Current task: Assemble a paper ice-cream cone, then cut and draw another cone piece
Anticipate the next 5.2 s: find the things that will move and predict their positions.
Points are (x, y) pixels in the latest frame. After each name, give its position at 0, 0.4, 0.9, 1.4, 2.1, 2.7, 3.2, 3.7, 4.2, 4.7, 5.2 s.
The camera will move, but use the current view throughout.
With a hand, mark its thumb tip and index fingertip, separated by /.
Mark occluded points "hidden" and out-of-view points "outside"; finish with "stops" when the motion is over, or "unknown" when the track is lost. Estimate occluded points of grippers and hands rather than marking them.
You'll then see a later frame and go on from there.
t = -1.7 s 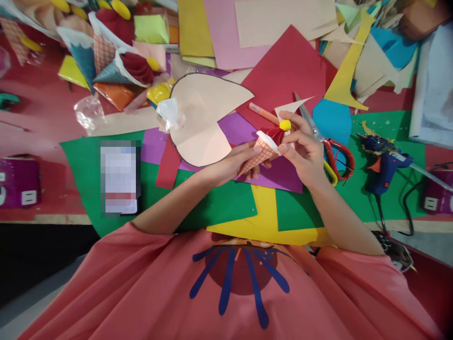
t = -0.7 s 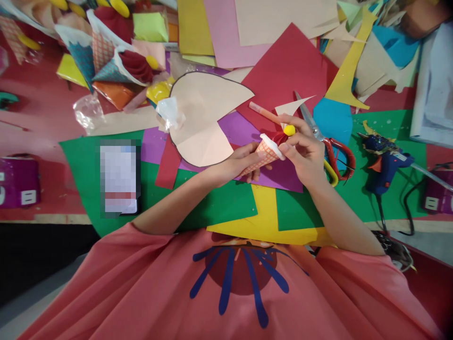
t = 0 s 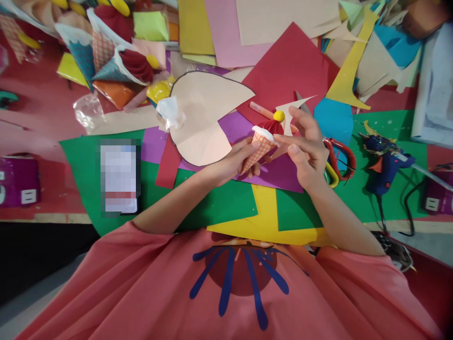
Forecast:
paper ice-cream cone with peach waffle base, red swirl and yellow top: (263, 138) (265, 139) (267, 141) (268, 145) (268, 143) (269, 144) (268, 143) (270, 145) (268, 143) (267, 142) (264, 143)
left hand: (266, 138)/(269, 144) (268, 140)/(268, 148) (266, 138)/(269, 148) (264, 141)/(273, 155) (269, 146)/(270, 153) (272, 150)/(269, 154) (264, 144)/(271, 157) (264, 146)/(271, 159) (269, 143)/(272, 157) (270, 154)/(275, 148) (274, 156)/(274, 147)
right hand: (290, 148)/(275, 137) (286, 150)/(274, 132) (283, 145)/(276, 142) (282, 146)/(277, 152) (284, 144)/(280, 143) (281, 145)/(281, 151) (283, 145)/(284, 136) (281, 148)/(291, 128) (285, 143)/(279, 146) (293, 147)/(281, 131) (277, 158)/(273, 132)

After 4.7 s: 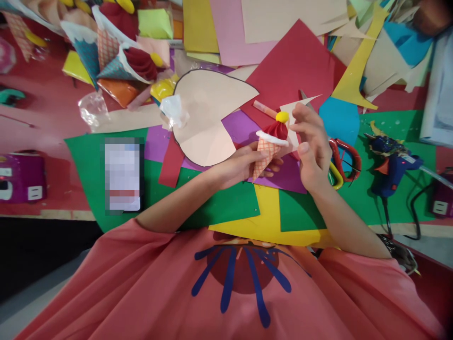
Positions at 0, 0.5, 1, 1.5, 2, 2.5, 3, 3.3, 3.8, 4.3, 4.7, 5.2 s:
paper ice-cream cone with peach waffle base, red swirl and yellow top: (271, 142) (268, 143) (265, 141) (267, 146) (269, 149) (268, 149) (271, 150) (269, 149) (271, 152) (269, 149) (275, 147) (275, 146)
left hand: (274, 153)/(279, 148) (277, 156)/(278, 146) (273, 156)/(276, 148) (266, 161)/(275, 156) (264, 164)/(272, 160) (275, 163)/(275, 160) (277, 157)/(278, 159) (282, 158)/(275, 161) (287, 166)/(272, 168) (277, 157)/(276, 158) (279, 158)/(279, 148) (280, 157)/(282, 146)
right hand: (298, 147)/(286, 130) (281, 158)/(278, 132) (284, 157)/(282, 129) (287, 148)/(284, 133) (282, 151)/(287, 120) (295, 144)/(289, 119) (282, 151)/(282, 126) (284, 153)/(280, 126) (272, 162)/(279, 125) (281, 160)/(277, 124) (279, 157)/(282, 127) (287, 156)/(295, 124)

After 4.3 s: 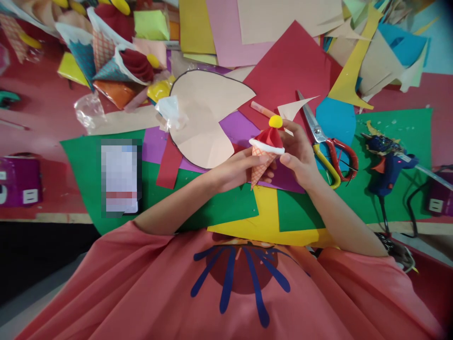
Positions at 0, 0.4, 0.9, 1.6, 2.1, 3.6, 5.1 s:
paper ice-cream cone with peach waffle base, red swirl and yellow top: (266, 149) (272, 147) (273, 147) (273, 149) (274, 147) (268, 135) (266, 150)
left hand: (274, 157)/(273, 159) (277, 159)/(277, 148) (277, 158)/(279, 146) (277, 160)/(277, 149) (276, 157)/(279, 147) (253, 133)/(256, 115) (268, 154)/(264, 138)
right hand: (278, 160)/(274, 124) (276, 158)/(279, 127) (284, 157)/(291, 124) (286, 149)/(279, 149) (297, 142)/(286, 135) (267, 157)/(277, 138) (263, 162)/(269, 157)

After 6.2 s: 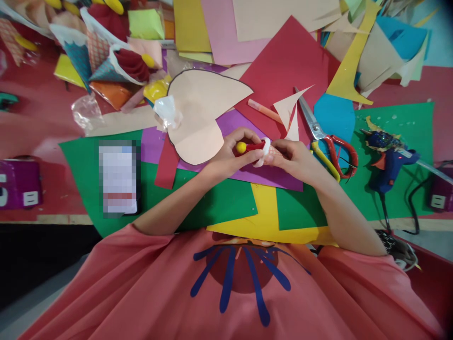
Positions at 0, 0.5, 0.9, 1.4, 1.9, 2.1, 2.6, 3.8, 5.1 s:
left hand: (267, 150)/(257, 144) (268, 150)/(257, 145) (265, 153)/(257, 147) (267, 157)/(260, 157) (265, 156)/(260, 162) (265, 155)/(260, 162) (264, 154)/(258, 162) (258, 146)/(253, 147) (267, 154)/(256, 155)
right hand: (258, 158)/(268, 160) (257, 159)/(271, 161) (265, 151)/(266, 158) (261, 157)/(271, 165) (258, 158)/(269, 164) (258, 158)/(268, 163) (258, 158)/(267, 163) (263, 155)/(262, 154) (259, 160)/(274, 167)

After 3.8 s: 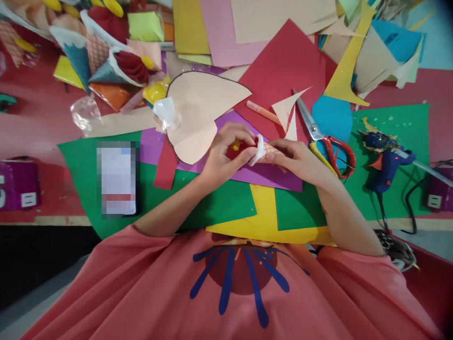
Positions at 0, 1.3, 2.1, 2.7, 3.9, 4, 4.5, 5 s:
left hand: (256, 147)/(252, 148) (265, 155)/(254, 156) (265, 154)/(254, 156) (263, 152)/(253, 154) (259, 151)/(256, 154) (261, 154)/(257, 156) stops
right hand: (262, 156)/(261, 155) (257, 161)/(273, 168) stops

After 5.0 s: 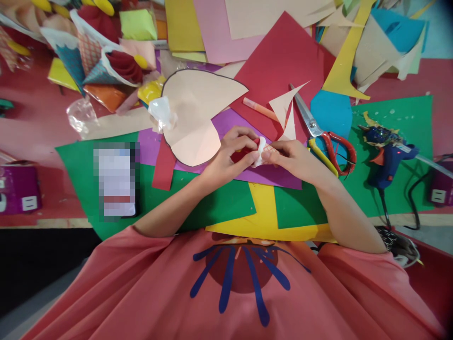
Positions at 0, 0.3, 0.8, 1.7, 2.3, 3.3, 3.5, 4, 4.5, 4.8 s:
left hand: (260, 152)/(257, 156) (259, 151)/(256, 155) (256, 145)/(253, 152) (260, 155)/(260, 158) (259, 153)/(259, 158) (260, 150)/(249, 150) (257, 148)/(248, 149) (261, 158)/(252, 153) (262, 155)/(256, 155) (262, 155)/(258, 157)
right hand: (257, 153)/(269, 165) (257, 152)/(268, 164) (262, 151)/(261, 155) (257, 154)/(266, 161) (256, 155)/(268, 162) (257, 156)/(260, 158) (259, 154)/(258, 157) (262, 151)/(266, 162) stops

